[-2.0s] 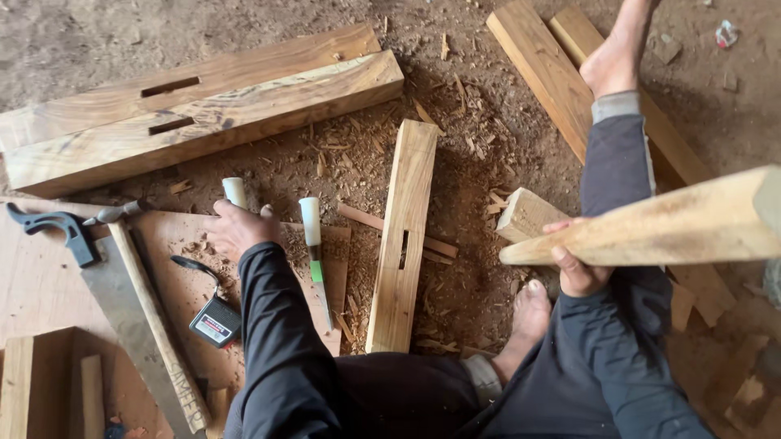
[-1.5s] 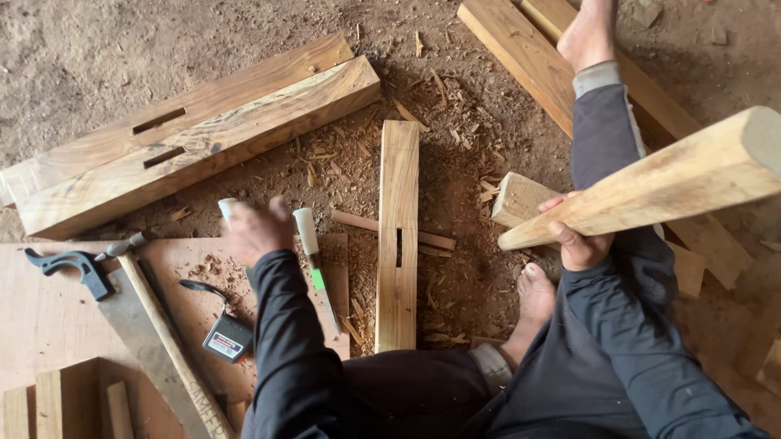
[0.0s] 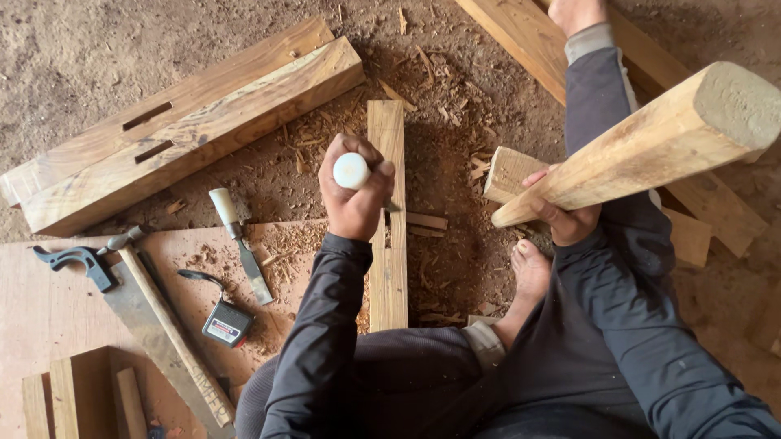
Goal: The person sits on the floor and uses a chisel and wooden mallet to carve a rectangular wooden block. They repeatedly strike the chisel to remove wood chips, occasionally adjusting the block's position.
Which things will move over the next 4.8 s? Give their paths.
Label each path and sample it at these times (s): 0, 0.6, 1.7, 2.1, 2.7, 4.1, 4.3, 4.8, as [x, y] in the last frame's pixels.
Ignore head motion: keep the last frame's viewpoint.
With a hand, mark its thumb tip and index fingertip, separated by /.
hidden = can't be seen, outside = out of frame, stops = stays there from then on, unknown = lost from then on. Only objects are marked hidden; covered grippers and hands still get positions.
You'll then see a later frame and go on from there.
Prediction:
wooden club mallet: [641, 149] [643, 147] [467, 150] [660, 92] [442, 185] [508, 189] [590, 179] [579, 186]
white-handled chisel with green tape: [353, 174] [372, 181] [377, 171] [386, 171] [370, 192] [431, 178] [356, 168] [333, 190]
left hand: [386, 163]/[371, 162] [408, 169]/[387, 177] [400, 165]/[391, 164] [418, 162]/[401, 169] [398, 171]/[388, 158] [447, 182]/[426, 162] [387, 167]/[377, 176] [332, 167]/[316, 173]
right hand: [535, 200]/[552, 168] [534, 199]/[551, 169] [522, 230]/[536, 170] [559, 207]/[582, 180] [509, 239]/[510, 172] [480, 244]/[479, 208] [510, 242]/[516, 213] [492, 226]/[506, 199]

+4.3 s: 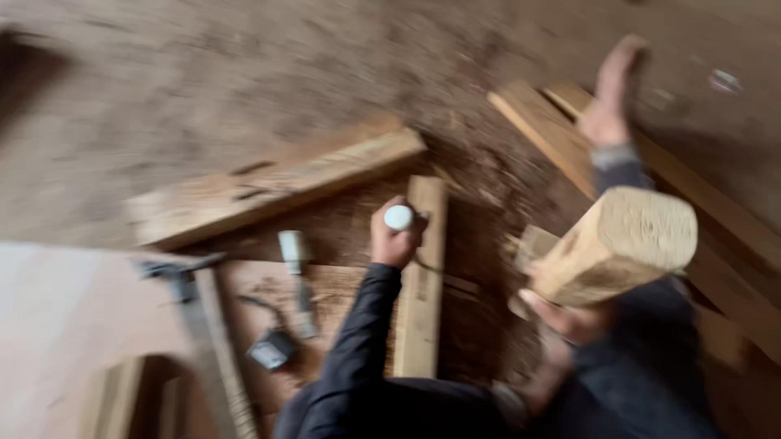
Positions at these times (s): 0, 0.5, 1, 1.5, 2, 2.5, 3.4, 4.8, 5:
wooden club mallet: [610, 250] [601, 255] [603, 255] [605, 257] [694, 262] [619, 189] [600, 254] [628, 173] [462, 248]
white-handled chisel with green tape: [399, 221] [379, 235] [382, 241] [387, 242] [418, 235] [400, 237] [389, 240] [422, 238] [414, 238]
left hand: [425, 223]/[415, 230] [383, 216]/[370, 219] [388, 213]/[377, 224] [391, 216]/[384, 222] [444, 226]/[430, 232] [426, 225]/[417, 235] [404, 220]/[393, 228] [445, 229]/[432, 233] [437, 243]/[437, 231]
right hand: [533, 301]/[541, 274] [518, 285]/[532, 261] [519, 284]/[536, 258] [520, 284]/[534, 258] [590, 309]/[605, 256] [585, 305]/[599, 266] [518, 285]/[533, 261] [555, 287]/[560, 231] [534, 292]/[531, 228]

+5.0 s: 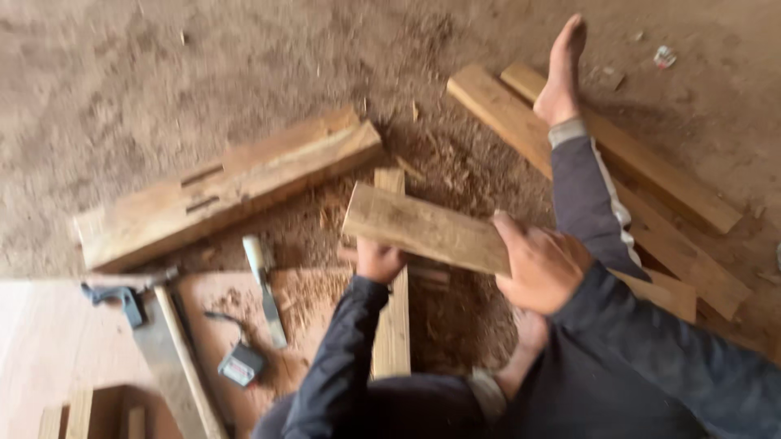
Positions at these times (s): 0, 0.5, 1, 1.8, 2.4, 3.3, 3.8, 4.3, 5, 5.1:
wooden club mallet: [430, 229] [433, 210] [588, 230] [576, 207] [577, 205] [580, 201] [582, 203] [629, 221] [670, 220] [481, 174]
white-handled chisel with green tape: [383, 222] [362, 221] [371, 217] [398, 242] [405, 243] [408, 249] [424, 247] [409, 237] [403, 233] [403, 225]
left hand: [406, 226]/[405, 214] [375, 213]/[365, 200] [411, 219]/[392, 219] [431, 240]/[413, 242] [436, 242]/[416, 244] [440, 248]/[418, 249] [453, 247]/[437, 247] [438, 240]/[418, 243] [428, 239]/[411, 237] [428, 241]/[414, 236]
right hand: [500, 269]/[496, 206] [488, 258]/[496, 218] [498, 265]/[512, 241] [496, 255]/[510, 229] [495, 255]/[508, 229] [496, 254]/[506, 233] [495, 253]/[507, 233] [584, 253]/[616, 202] [567, 285]/[566, 244] [541, 285]/[536, 246]

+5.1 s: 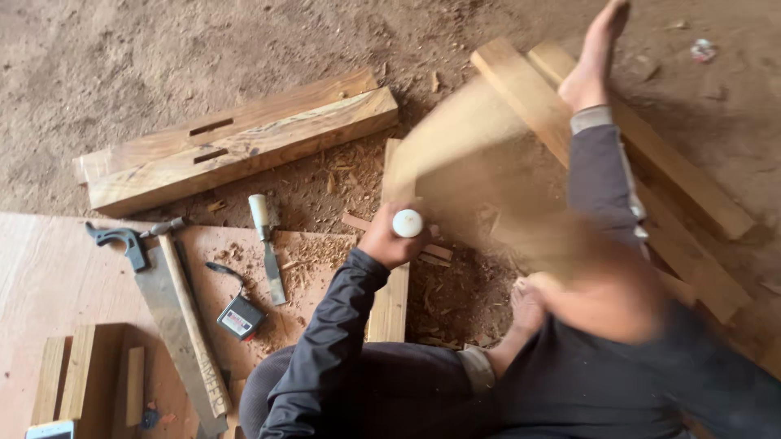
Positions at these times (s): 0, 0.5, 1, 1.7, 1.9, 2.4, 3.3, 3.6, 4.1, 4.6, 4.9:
wooden club mallet: [488, 177] [583, 232] [542, 241] [560, 233] [559, 234] [558, 232] [559, 234] [564, 233] [613, 215] [642, 192] [483, 196]
white-handled chisel with green tape: [408, 224] [410, 255] [363, 233] [394, 234] [393, 234] [399, 237] [404, 242] [414, 245] [415, 228] [405, 233] [385, 237]
left hand: [431, 241]/[418, 235] [433, 245]/[417, 254] [382, 234]/[386, 218] [425, 229]/[406, 234] [425, 228]/[406, 234] [431, 233]/[411, 237] [433, 238]/[415, 242] [442, 242]/[425, 243] [440, 233]/[430, 232] [426, 239]/[422, 236] [406, 244]/[397, 236]
right hand: [541, 289]/[538, 250] [501, 283]/[513, 256] [480, 273]/[493, 251] [480, 265]/[487, 250] [482, 264]/[490, 249] [482, 265]/[489, 248] [483, 267]/[490, 250] [486, 263]/[493, 246] [530, 295]/[536, 249] [526, 301]/[532, 277] [528, 321]/[531, 279]

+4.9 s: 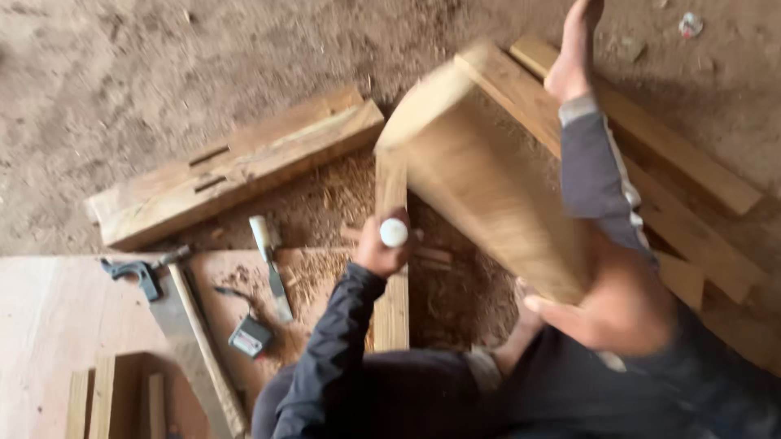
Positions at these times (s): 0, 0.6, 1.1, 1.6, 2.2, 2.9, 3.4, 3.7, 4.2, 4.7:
wooden club mallet: [482, 183] [557, 169] [558, 229] [553, 214] [563, 207] [560, 208] [603, 171] [439, 211] [660, 163] [550, 166]
white-handled chisel with green tape: [393, 233] [397, 233] [413, 244] [394, 223] [356, 229] [364, 233] [379, 234] [385, 232] [401, 261] [313, 249]
left hand: [414, 238]/[405, 231] [424, 231]/[410, 238] [423, 242]/[417, 240] [408, 239]/[402, 234] [363, 219]/[354, 222] [369, 214]/[357, 224] [407, 227]/[392, 234] [411, 231]/[406, 226] [422, 249]/[412, 253] [318, 213]/[300, 219]
right hand: [538, 305]/[539, 263] [508, 272]/[525, 232] [489, 261]/[496, 242] [487, 260]/[491, 247] [492, 256]/[499, 235] [490, 254]/[497, 235] [519, 259]/[532, 222] [520, 273]/[511, 217] [543, 262]/[565, 209] [490, 229]/[496, 213]

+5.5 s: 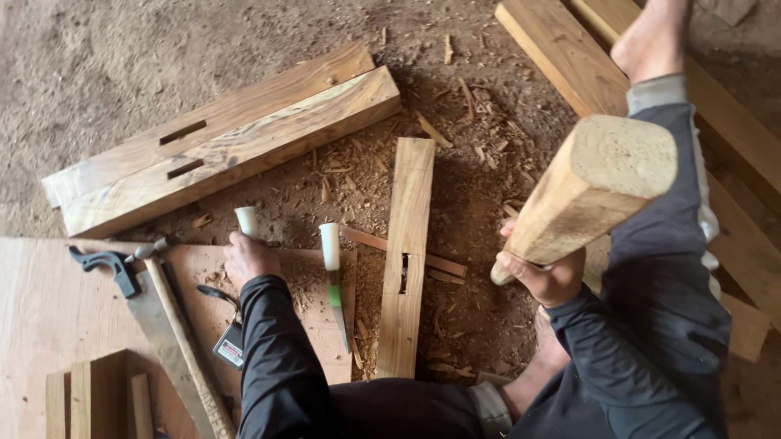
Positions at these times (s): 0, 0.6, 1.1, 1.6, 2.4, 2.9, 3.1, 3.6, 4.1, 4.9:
wooden club mallet: [589, 193] [615, 209] [627, 197] [621, 196] [627, 193] [577, 208] [567, 194] [457, 259] [452, 241] [630, 236]
white-handled wide chisel: [250, 241] [344, 274] [341, 248] [349, 256] [369, 265] [388, 257] [391, 252] [387, 266] [372, 251] [362, 269]
left hand: [255, 239]/[240, 238] [339, 239]/[325, 243] [333, 211]/[331, 230] [347, 228]/[343, 239] [400, 239]/[390, 251] [425, 234]/[406, 244] [429, 234]/[409, 243] [423, 238]/[418, 221] [385, 220]/[388, 211] [387, 239]/[373, 252]
right hand: [504, 255]/[515, 227] [515, 262]/[539, 224] [523, 253]/[542, 216] [516, 255]/[539, 214] [516, 254]/[533, 222] [504, 270]/[522, 241] [526, 314]/[538, 268] [541, 315]/[535, 241] [528, 309]/[546, 251] [512, 275]/[538, 247]

